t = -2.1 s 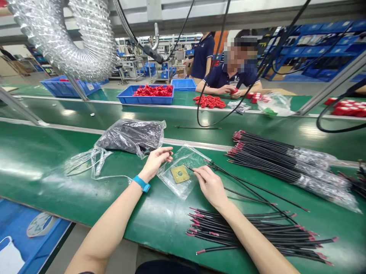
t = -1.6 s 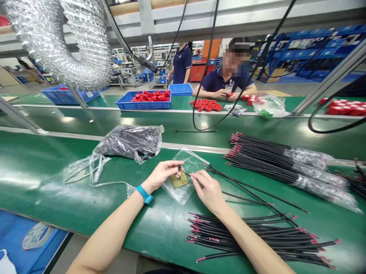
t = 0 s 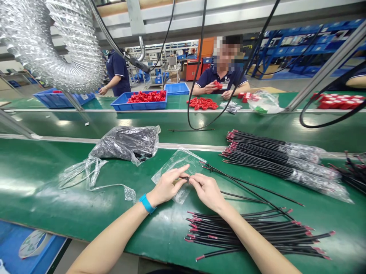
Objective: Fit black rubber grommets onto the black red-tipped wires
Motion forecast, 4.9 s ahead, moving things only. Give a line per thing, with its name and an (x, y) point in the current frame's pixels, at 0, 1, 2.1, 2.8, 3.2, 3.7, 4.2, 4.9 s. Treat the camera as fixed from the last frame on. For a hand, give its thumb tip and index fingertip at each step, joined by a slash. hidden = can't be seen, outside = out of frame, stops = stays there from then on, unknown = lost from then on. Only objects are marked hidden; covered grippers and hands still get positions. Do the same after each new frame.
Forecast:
black red-tipped wire: (230, 195) (226, 188) (244, 197) (244, 197) (244, 197) (244, 197) hidden hidden
black red-tipped wire: hidden hidden (237, 215) (221, 196) (224, 201) (226, 204) (225, 193) (221, 199)
black rubber grommet: (188, 178) (188, 175) (206, 174) hidden hidden hidden hidden hidden
black rubber grommet: hidden hidden hidden hidden (158, 156) (178, 170) (181, 172) (184, 180)
left hand: (185, 180)/(189, 165) (180, 176)/(184, 162) (153, 158)/(153, 157) (154, 158)/(156, 155) (160, 159)/(161, 155) (180, 173)/(181, 165) (182, 175)/(184, 169) (187, 183)/(189, 177)
right hand: (191, 179)/(189, 186) (192, 177)/(190, 179) (198, 206)/(199, 209) (189, 180)/(182, 179) (192, 181)/(186, 183) (192, 177)/(186, 176) (192, 178)/(187, 175) (187, 180)/(187, 185)

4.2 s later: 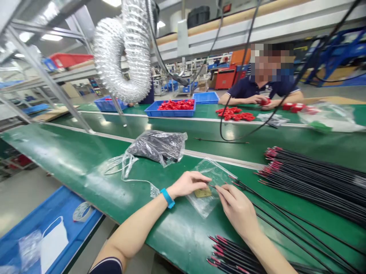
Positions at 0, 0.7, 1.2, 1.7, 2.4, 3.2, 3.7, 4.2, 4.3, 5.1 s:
black red-tipped wire: (263, 219) (257, 225) (262, 223) (264, 224) (261, 223) (265, 204) (284, 216) (271, 219) (271, 219) hidden
black rubber grommet: (209, 183) (211, 192) (211, 190) (214, 192) (212, 190) (219, 184) (233, 187) (232, 189) (232, 189) hidden
left hand: (209, 187)/(211, 181) (215, 196)/(216, 191) (215, 196)/(213, 190) (217, 199)/(217, 193) (215, 196)/(215, 190) (196, 169)/(197, 170) (168, 159)/(169, 159) (167, 160)/(168, 162) (166, 160)/(168, 162) (172, 160)/(173, 158)
right hand: (220, 193)/(213, 188) (214, 193)/(213, 199) (216, 193)/(211, 196) (216, 193)/(216, 205) (216, 193)/(218, 206) (224, 190)/(223, 188) (239, 187)/(238, 187) (230, 243)/(236, 244) (231, 248)/(235, 250) (221, 191)/(216, 191)

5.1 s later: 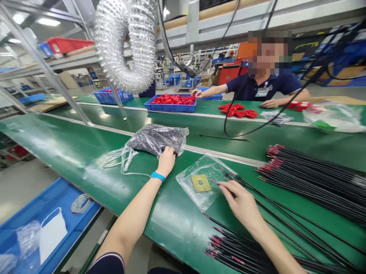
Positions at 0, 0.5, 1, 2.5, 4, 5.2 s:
black red-tipped wire: (268, 222) (256, 216) (266, 224) (266, 222) (274, 212) hidden
black rubber grommet: hidden (179, 156) (200, 167) (215, 184) (225, 180) hidden
left hand: (174, 155)/(174, 152) (179, 158)/(182, 155) (201, 166)/(203, 163) (215, 186)/(216, 185) (207, 177)/(208, 169) (174, 156)/(177, 154)
right hand: (223, 186)/(218, 185) (217, 190)/(212, 190) (224, 187)/(218, 186) (219, 186)/(215, 189) (230, 184)/(226, 182) (225, 196)/(221, 196)

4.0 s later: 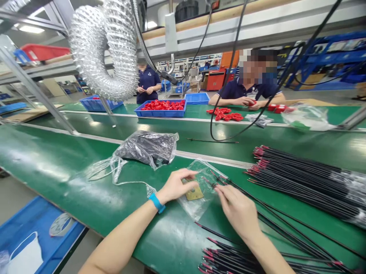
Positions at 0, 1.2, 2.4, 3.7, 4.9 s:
black red-tipped wire: hidden (245, 226) (262, 225) (258, 227) (254, 221)
black rubber grommet: hidden (166, 161) (197, 179) (207, 195) (208, 199)
left hand: (196, 183)/(197, 175) (163, 163)/(166, 161) (196, 180)/(200, 176) (208, 199)/(208, 195) (210, 206)/(213, 199)
right hand: (219, 190)/(215, 188) (214, 203)/(211, 203) (219, 195)/(213, 193) (215, 199)/(214, 210) (212, 199)/(213, 210)

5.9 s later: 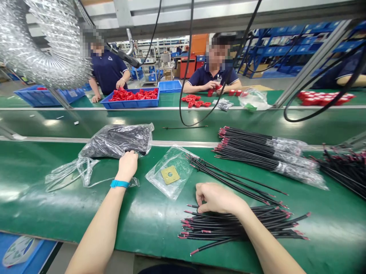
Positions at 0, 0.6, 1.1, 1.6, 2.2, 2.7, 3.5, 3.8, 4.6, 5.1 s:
black red-tipped wire: (230, 211) (215, 191) (218, 193) (217, 190) (222, 192) (220, 195) (218, 191) (224, 187) hidden hidden
black red-tipped wire: hidden hidden hidden hidden hidden hidden hidden hidden (231, 217) (216, 192)
black rubber grommet: hidden hidden (164, 159) (174, 169) (182, 175) (182, 177) (181, 174) (188, 168) hidden hidden
left hand: (134, 158)/(136, 161) (136, 154)/(137, 154) (163, 158)/(165, 155) (174, 169)/(177, 165) (180, 177)/(184, 174) (181, 179)/(183, 162) (178, 175)/(180, 160) (144, 153)/(145, 153) stops
right hand: (201, 209)/(203, 207) (182, 175)/(179, 175) (184, 174)/(180, 172) (185, 175)/(181, 175) (187, 176)/(184, 181) (184, 176)/(183, 185) (185, 175)/(183, 180) (192, 170)/(189, 170) (196, 215)/(201, 217) (182, 176)/(178, 177)

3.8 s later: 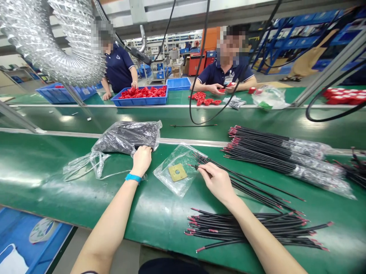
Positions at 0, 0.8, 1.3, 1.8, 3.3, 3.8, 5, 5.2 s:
black red-tipped wire: hidden (241, 219) (225, 193) (229, 194) stops
black rubber grommet: hidden (151, 150) (150, 150) (177, 161) (187, 171) stops
left hand: (152, 150)/(153, 150) (152, 153)/(152, 149) (152, 150)/(153, 149) (178, 162)/(179, 157) (186, 172)/(190, 169) (185, 172)/(188, 156) (187, 175)/(191, 164) (187, 175)/(191, 164)
right hand: (201, 169)/(197, 169) (203, 214)/(209, 216) (190, 174)/(185, 175) (193, 174)/(188, 172) (193, 174)/(190, 176) (191, 173)/(189, 175) (205, 162)/(203, 163) (204, 164)/(201, 162)

